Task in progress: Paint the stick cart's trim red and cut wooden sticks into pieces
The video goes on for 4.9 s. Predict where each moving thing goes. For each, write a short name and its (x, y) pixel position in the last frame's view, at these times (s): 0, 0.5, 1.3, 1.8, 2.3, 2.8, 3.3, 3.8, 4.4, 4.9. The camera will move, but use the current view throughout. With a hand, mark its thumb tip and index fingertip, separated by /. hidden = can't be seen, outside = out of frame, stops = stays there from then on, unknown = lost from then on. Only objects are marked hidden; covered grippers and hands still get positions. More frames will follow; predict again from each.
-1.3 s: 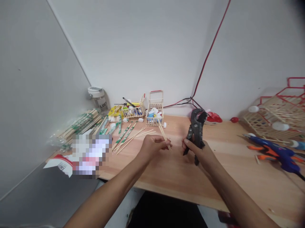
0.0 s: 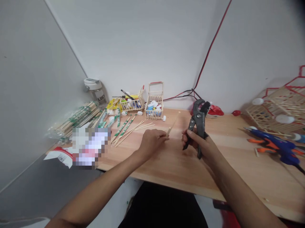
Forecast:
black cutting pliers: (198, 124) (192, 125) (185, 127) (188, 127) (189, 127) (185, 128) (187, 133) (185, 141) (186, 143) (186, 144)
pair of wooden sticks: (171, 128) (164, 126) (169, 121) (172, 119) (174, 120) (172, 120) (163, 122) (167, 130) (168, 135) (166, 140)
left hand: (169, 137)/(169, 140) (169, 136)/(168, 140) (180, 128)/(174, 134) (181, 125)/(176, 130) (178, 118)/(180, 121) (175, 120)/(177, 123) (161, 128)/(160, 137) (163, 134)/(161, 142) (168, 140)/(166, 149) (169, 144)/(170, 147)
right hand: (187, 131)/(184, 133) (181, 133)/(180, 134) (175, 137)/(176, 143) (176, 135)/(177, 141) (176, 136)/(177, 142) (174, 137)/(175, 143) (186, 138)/(181, 146) (186, 145)/(182, 154) (186, 148)/(185, 156) (185, 149)/(187, 158)

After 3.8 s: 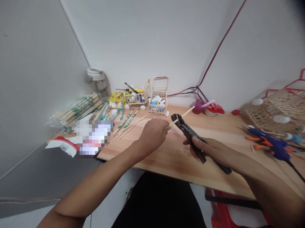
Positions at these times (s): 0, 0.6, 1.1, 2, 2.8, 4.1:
black cutting pliers: (190, 134) (190, 137) (189, 138) (188, 137) (185, 139) (199, 135)
pair of wooden sticks: (173, 124) (174, 128) (172, 133) (172, 132) (171, 133) (162, 126)
left hand: (169, 127)/(166, 135) (173, 133)/(171, 142) (174, 137)/(174, 140) (170, 136)/(169, 143) (165, 139)/(166, 141) (157, 125)/(157, 127)
right hand: (192, 138)/(185, 147) (191, 141)/(187, 149) (190, 142)/(189, 151) (185, 145)/(193, 152) (184, 147)/(194, 156) (202, 139)/(196, 147)

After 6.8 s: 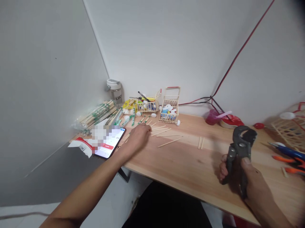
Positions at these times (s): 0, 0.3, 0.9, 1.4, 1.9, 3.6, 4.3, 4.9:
pair of wooden sticks: (162, 132) (162, 132) (165, 131) (167, 130) (156, 127) (161, 126) (159, 124) (156, 124)
left hand: (146, 132)/(150, 132) (156, 131)/(159, 133) (163, 134)/(166, 135) (160, 131)/(163, 134) (158, 129)/(156, 130) (155, 129)/(158, 132) (162, 130)/(159, 128) (158, 130)/(157, 131)

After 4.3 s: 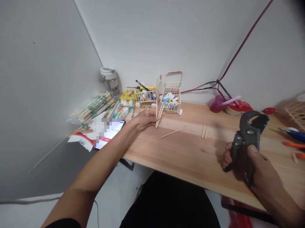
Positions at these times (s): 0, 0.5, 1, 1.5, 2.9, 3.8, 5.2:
pair of wooden sticks: (159, 115) (155, 114) (155, 115) hidden (170, 130) (168, 133) (168, 133)
pair of long wooden sticks: hidden hidden hidden hidden hidden (145, 121) (154, 112)

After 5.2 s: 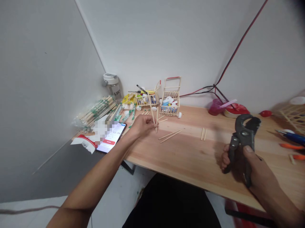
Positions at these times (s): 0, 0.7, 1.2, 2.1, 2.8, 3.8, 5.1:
black cutting pliers: (243, 142) (242, 140) (205, 117) (208, 118) (206, 123) (205, 123) (215, 123)
pair of long wooden sticks: (154, 115) (152, 119) (191, 132) (194, 134) (194, 126) (197, 144) (197, 126)
left hand: (158, 126)/(157, 126) (159, 130)/(158, 129) (199, 147)/(197, 144) (199, 138)/(199, 139) (193, 134)/(196, 139) (190, 128)/(193, 127) (193, 135)/(195, 140)
right hand: (242, 147)/(227, 150) (235, 146)/(224, 147) (192, 127)/(193, 131) (194, 127)/(199, 135) (195, 128)/(195, 131) (194, 130)/(197, 141) (200, 128)/(197, 128)

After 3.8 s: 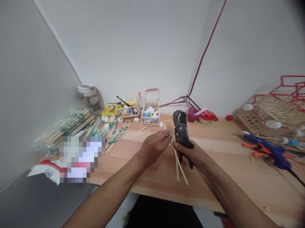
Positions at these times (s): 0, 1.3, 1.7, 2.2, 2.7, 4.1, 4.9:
black cutting pliers: (182, 134) (190, 134) (193, 129) (179, 133) (176, 140) (193, 145) (194, 158)
pair of long wooden sticks: (176, 157) (175, 138) (165, 133) (160, 132) (160, 134) (167, 141) (174, 160)
left hand: (169, 141)/(172, 139) (173, 148)/(175, 152) (171, 144)/(172, 144) (167, 136)/(166, 138) (165, 137)/(164, 139) (171, 144)/(172, 149) (180, 165)/(181, 168)
right hand: (172, 143)/(177, 153) (178, 141)/(176, 139) (180, 137)/(179, 140) (171, 144)/(173, 148) (169, 148)/(169, 148) (196, 151)/(191, 157) (198, 166)/(195, 173)

